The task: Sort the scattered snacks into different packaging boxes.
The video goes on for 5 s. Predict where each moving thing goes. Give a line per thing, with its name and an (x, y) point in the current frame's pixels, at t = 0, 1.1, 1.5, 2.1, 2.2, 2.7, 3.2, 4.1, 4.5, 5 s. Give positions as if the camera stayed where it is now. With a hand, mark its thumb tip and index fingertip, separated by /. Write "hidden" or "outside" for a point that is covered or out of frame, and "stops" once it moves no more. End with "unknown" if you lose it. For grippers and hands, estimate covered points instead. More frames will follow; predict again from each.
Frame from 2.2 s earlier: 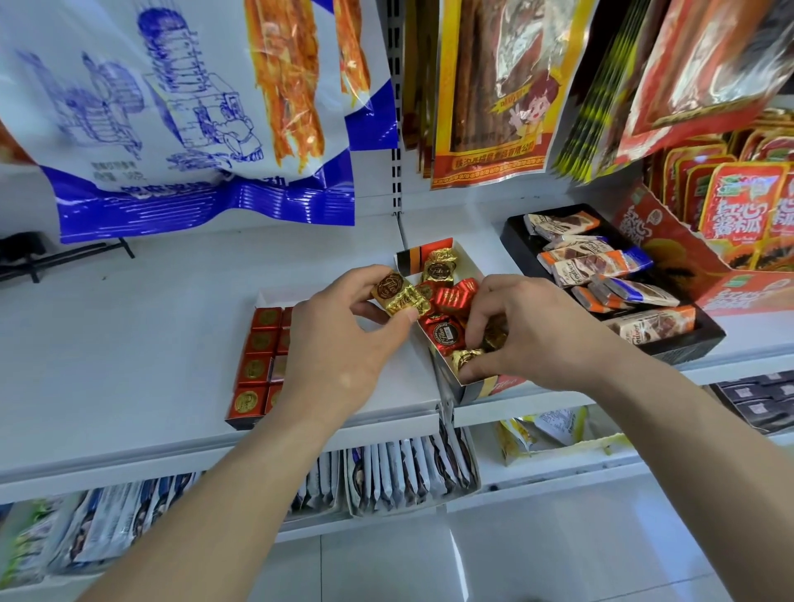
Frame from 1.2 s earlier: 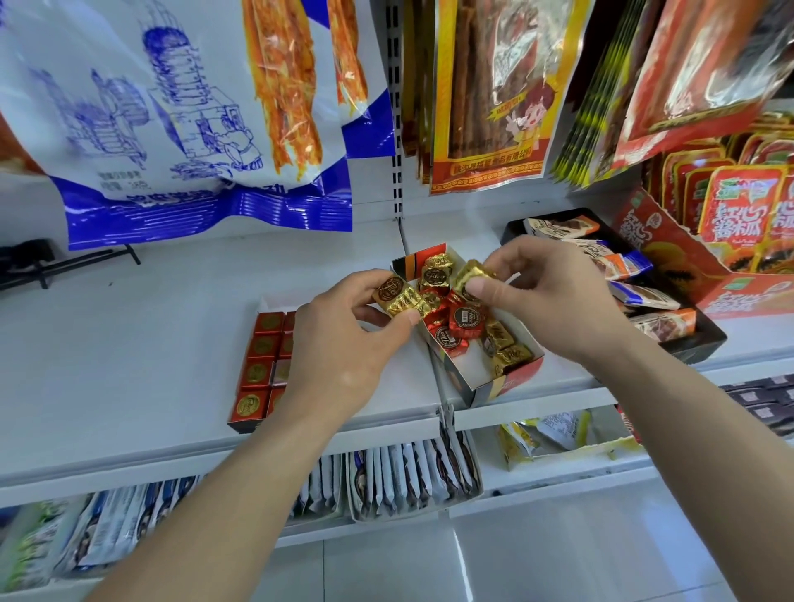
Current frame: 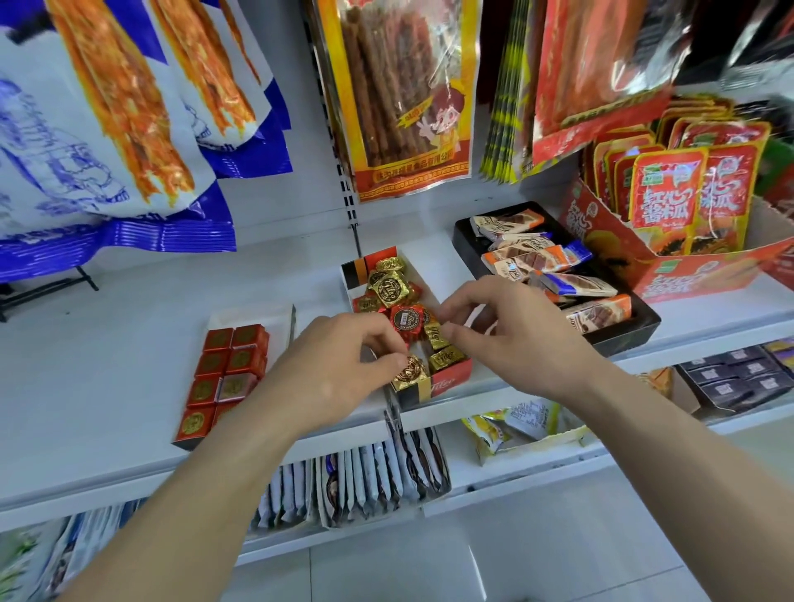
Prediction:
gold-wrapped square chocolate: (435, 335) (436, 337) (430, 335) (428, 305) (446, 311) (473, 332) (472, 313) (453, 294) (442, 296) (432, 305)
gold-wrapped square chocolate: (447, 357) (447, 357) (447, 357) (447, 357) (447, 357) (443, 361) (404, 303) (408, 305) (418, 312) (415, 314)
left hand: (409, 356)/(409, 357) (450, 342)/(453, 320) (443, 340)/(449, 312) (434, 323)/(431, 287) (444, 332)/(445, 294) (461, 386)/(457, 345) (415, 319)/(421, 288) (418, 333)/(417, 279) (437, 333)/(426, 274) (436, 335)/(431, 277)
right hand: (444, 325)/(439, 319) (462, 336)/(453, 327) (459, 335)/(451, 328) (459, 312)/(449, 289) (451, 312)/(438, 286) (469, 330)/(469, 313) (482, 307)/(470, 300) (467, 291)/(452, 273) (458, 292)/(444, 286) (445, 301)/(432, 295)

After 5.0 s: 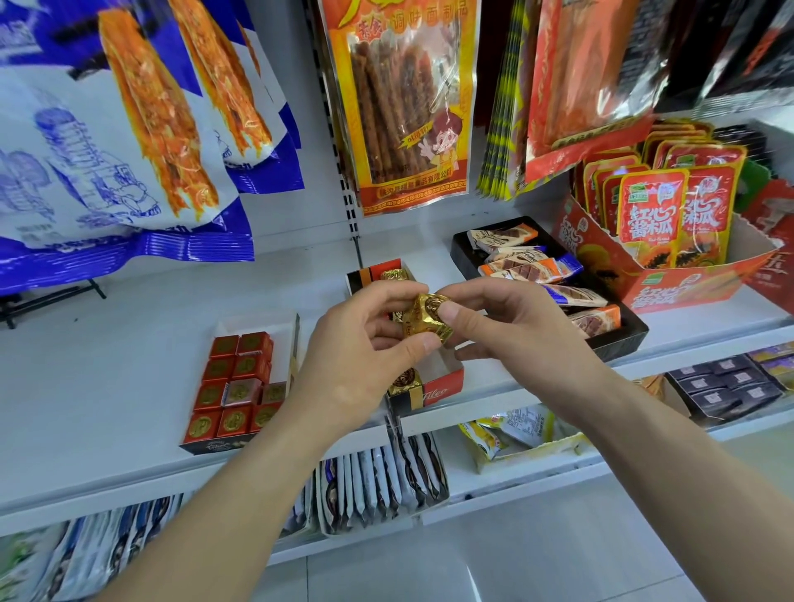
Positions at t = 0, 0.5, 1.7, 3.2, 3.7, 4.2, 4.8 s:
gold-wrapped square chocolate: (418, 293) (418, 293) (418, 293) (430, 301) (436, 291) (446, 294) (451, 287)
gold-wrapped square chocolate: (432, 313) (439, 321) (439, 364) stops
left hand: (436, 341)/(431, 287) (441, 354)/(436, 299) (436, 351)/(444, 339) (403, 311)/(402, 274) (399, 333)/(398, 311) (403, 300)/(383, 271) (411, 316)/(397, 275)
right hand: (445, 309)/(432, 304) (440, 318)/(442, 307) (465, 310)/(452, 312) (433, 296)/(431, 280) (440, 295)/(439, 277) (447, 295)/(444, 280) (451, 298)/(442, 274)

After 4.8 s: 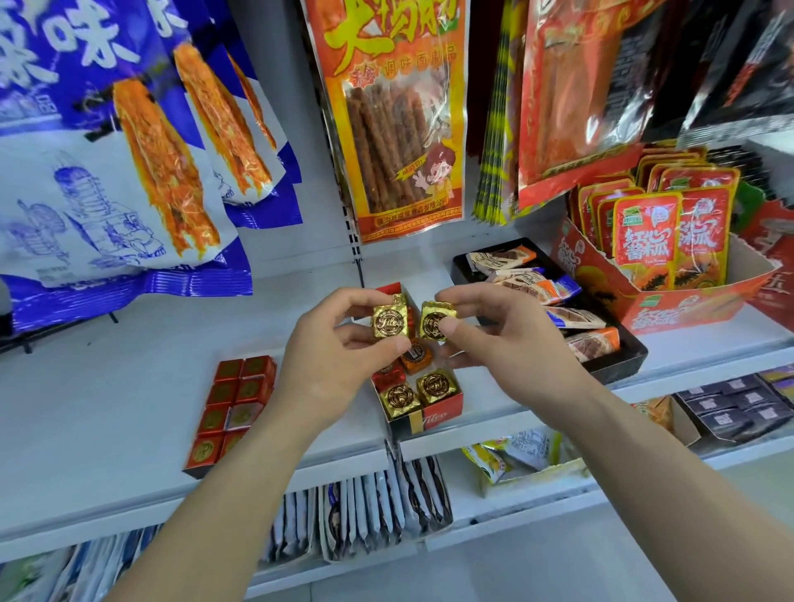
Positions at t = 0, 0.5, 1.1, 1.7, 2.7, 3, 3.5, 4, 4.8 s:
gold-wrapped square chocolate: (437, 321) (418, 317) (408, 317) (426, 313) (422, 320) (420, 320) (416, 333) (417, 330) (466, 321)
gold-wrapped square chocolate: (390, 321) (383, 324) (390, 327) (410, 319) (412, 332) (417, 336) (415, 346) (437, 363) (437, 363)
left hand: (408, 341)/(393, 302) (400, 349)/(389, 303) (415, 343)/(398, 291) (425, 341)/(401, 288) (443, 345)/(424, 288) (432, 343)/(413, 301) (431, 348)/(413, 309) (443, 344)/(427, 316) (437, 356)/(443, 333)
right hand: (447, 323)/(438, 299) (433, 320)/(422, 295) (427, 319)/(404, 309) (427, 315)/(430, 317) (433, 312)/(436, 309) (443, 306)/(431, 304) (456, 321)/(442, 326) (423, 314)/(424, 310) (465, 308)/(466, 300)

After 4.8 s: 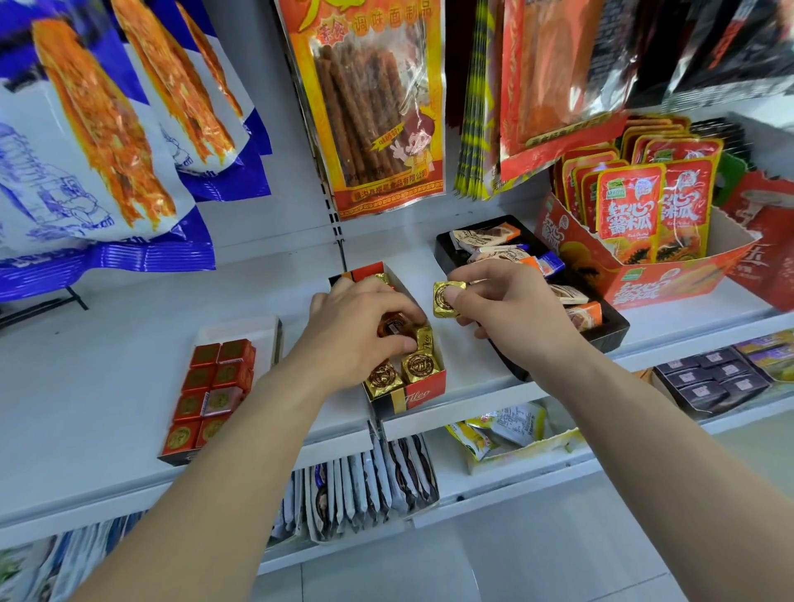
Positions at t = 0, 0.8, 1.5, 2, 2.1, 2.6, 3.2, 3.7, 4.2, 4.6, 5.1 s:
gold-wrapped square chocolate: (448, 298) (439, 296) (400, 304) (396, 303) (394, 304) (398, 315) (412, 338) stops
gold-wrapped square chocolate: (423, 339) (396, 303) (383, 299) (381, 308) (381, 311) (398, 328) hidden hidden hidden hidden hidden
red-wrapped square chocolate: hidden hidden hidden hidden hidden hidden hidden hidden (364, 328) (373, 296) (409, 294)
left hand: (420, 335)/(426, 311) (397, 304)/(402, 281) (380, 316)/(390, 278) (409, 331)/(409, 286) (406, 329)/(407, 284) (420, 332)/(402, 298) (406, 329)/(412, 321) (357, 306)/(363, 296) (370, 326)/(375, 301) (358, 281)/(363, 268) (364, 315)/(354, 307)
right hand: (446, 284)/(448, 277) (447, 289)/(444, 272) (409, 299)/(407, 287) (406, 294)/(406, 290) (417, 285)/(403, 294) (440, 284)/(425, 289) (431, 294)/(417, 300) (408, 332)/(404, 331) (406, 304)/(397, 305) (377, 292)/(372, 279) (413, 284)/(409, 281)

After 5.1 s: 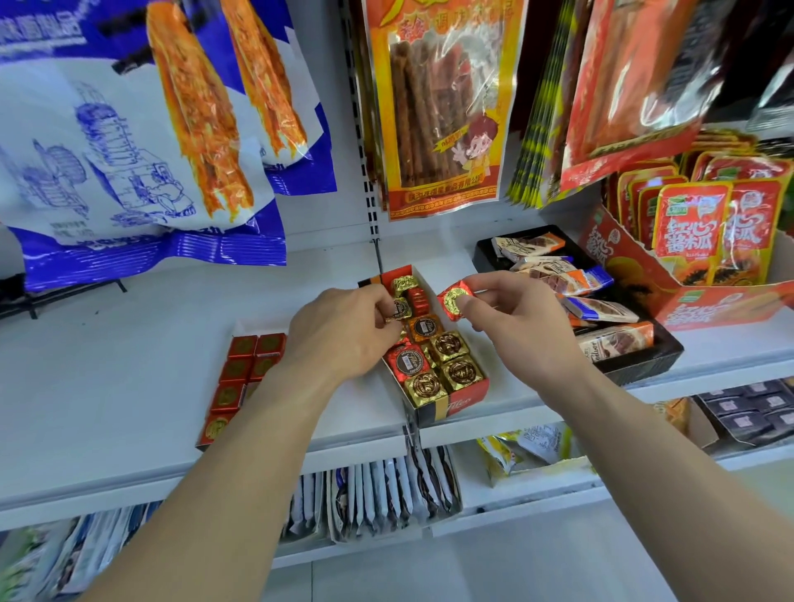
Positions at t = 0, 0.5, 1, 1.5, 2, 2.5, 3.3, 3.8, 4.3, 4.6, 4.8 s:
red-wrapped square chocolate: (457, 300) (451, 301) (431, 302) (433, 292) (430, 286) (417, 298) (358, 300) (356, 292) (352, 288) (369, 282) (403, 305)
red-wrapped square chocolate: (399, 335) (386, 287) (410, 289) (414, 292) (414, 290) (406, 307) (364, 313) (363, 304) (360, 302) (377, 296) (408, 321)
red-wrapped square chocolate: (408, 361) (408, 361) (408, 361) (408, 361) (408, 361) (408, 361) (394, 361) (399, 366) (391, 355) (388, 345) (389, 351)
left hand: (404, 318)/(393, 308) (392, 285)/(394, 268) (408, 310)/(419, 267) (428, 317)/(422, 264) (435, 313)/(426, 270) (431, 320)/(421, 282) (377, 316)/(363, 298) (375, 306)/(359, 287) (372, 300)/(357, 287) (387, 300)/(379, 284) (416, 328)/(410, 307)
right hand: (461, 291)/(457, 286) (461, 304)/(455, 286) (442, 301)/(432, 285) (441, 287)/(442, 287) (436, 278)/(436, 274) (421, 288)/(428, 293) (398, 365)/(401, 337) (397, 362)/(401, 325) (390, 351)/(400, 315) (391, 332)/(408, 305) (425, 338)/(436, 311)

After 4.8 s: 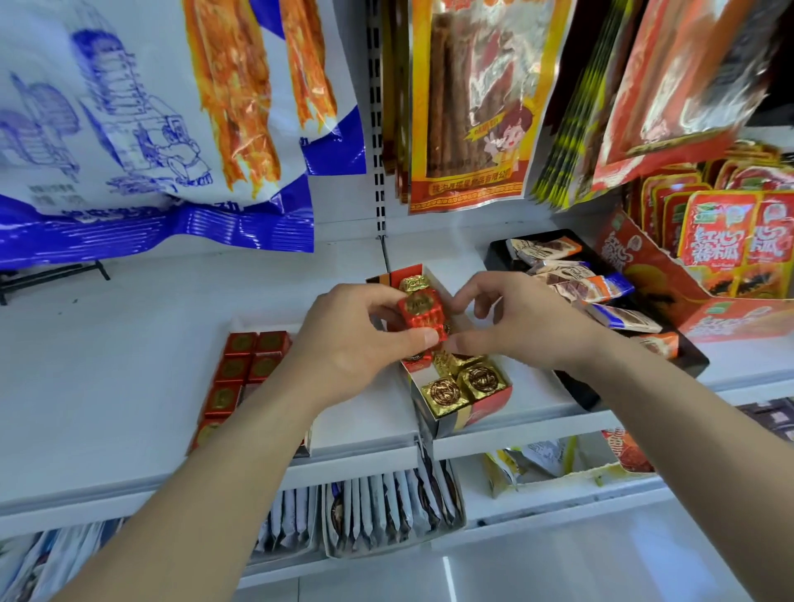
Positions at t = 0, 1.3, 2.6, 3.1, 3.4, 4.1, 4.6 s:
red-wrapped square chocolate: (421, 305) (433, 361) stops
red-wrapped square chocolate: (418, 357) (418, 357) (412, 341) (417, 331) (402, 308) (421, 292) (439, 285)
red-wrapped square chocolate: (401, 327) (401, 327) (436, 321) (446, 323) (459, 297) (452, 294) (463, 287)
left hand: (436, 330)/(427, 308) (399, 309)/(406, 295) (412, 330)/(417, 320) (417, 330)/(426, 315) (396, 290)/(405, 276) (409, 306)/(427, 262) (443, 299)/(433, 258)
right hand: (443, 342)/(454, 313) (435, 354)/(417, 339) (446, 308)/(437, 305) (450, 322)/(443, 308) (466, 318)/(455, 279) (462, 292)/(453, 272) (480, 277)/(460, 266)

